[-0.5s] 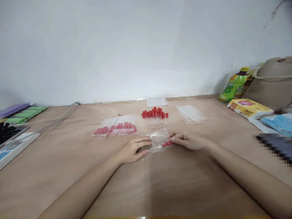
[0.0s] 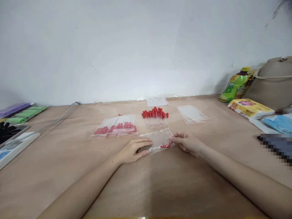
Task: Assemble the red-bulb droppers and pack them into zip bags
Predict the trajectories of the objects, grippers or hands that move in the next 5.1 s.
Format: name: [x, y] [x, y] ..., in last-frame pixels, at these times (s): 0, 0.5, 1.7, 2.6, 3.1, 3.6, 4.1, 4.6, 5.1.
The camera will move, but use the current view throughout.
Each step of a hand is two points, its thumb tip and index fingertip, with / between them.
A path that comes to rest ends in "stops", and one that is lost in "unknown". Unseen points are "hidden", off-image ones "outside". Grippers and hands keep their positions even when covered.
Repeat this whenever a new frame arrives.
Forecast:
red-bulb dropper: [167, 118] [167, 118] [171, 136] [161, 146] stops
red-bulb dropper: hidden hidden hidden hidden hidden [178, 119] [179, 131] [163, 140] [159, 144]
right hand: [169, 139]/[172, 140] [169, 114]/[171, 117] [176, 135]/[177, 133] [170, 122]/[171, 119] [169, 118]/[170, 110] [177, 118]/[181, 107] [180, 129]/[182, 126] [170, 140]/[171, 139] [175, 128]/[173, 128]

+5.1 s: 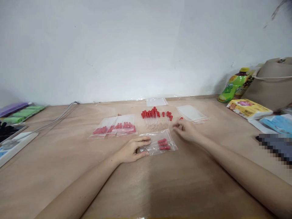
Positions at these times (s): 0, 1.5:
red-bulb dropper: [178, 122] [171, 135]
right hand: [174, 128]/[172, 129] [177, 138]/[173, 136]

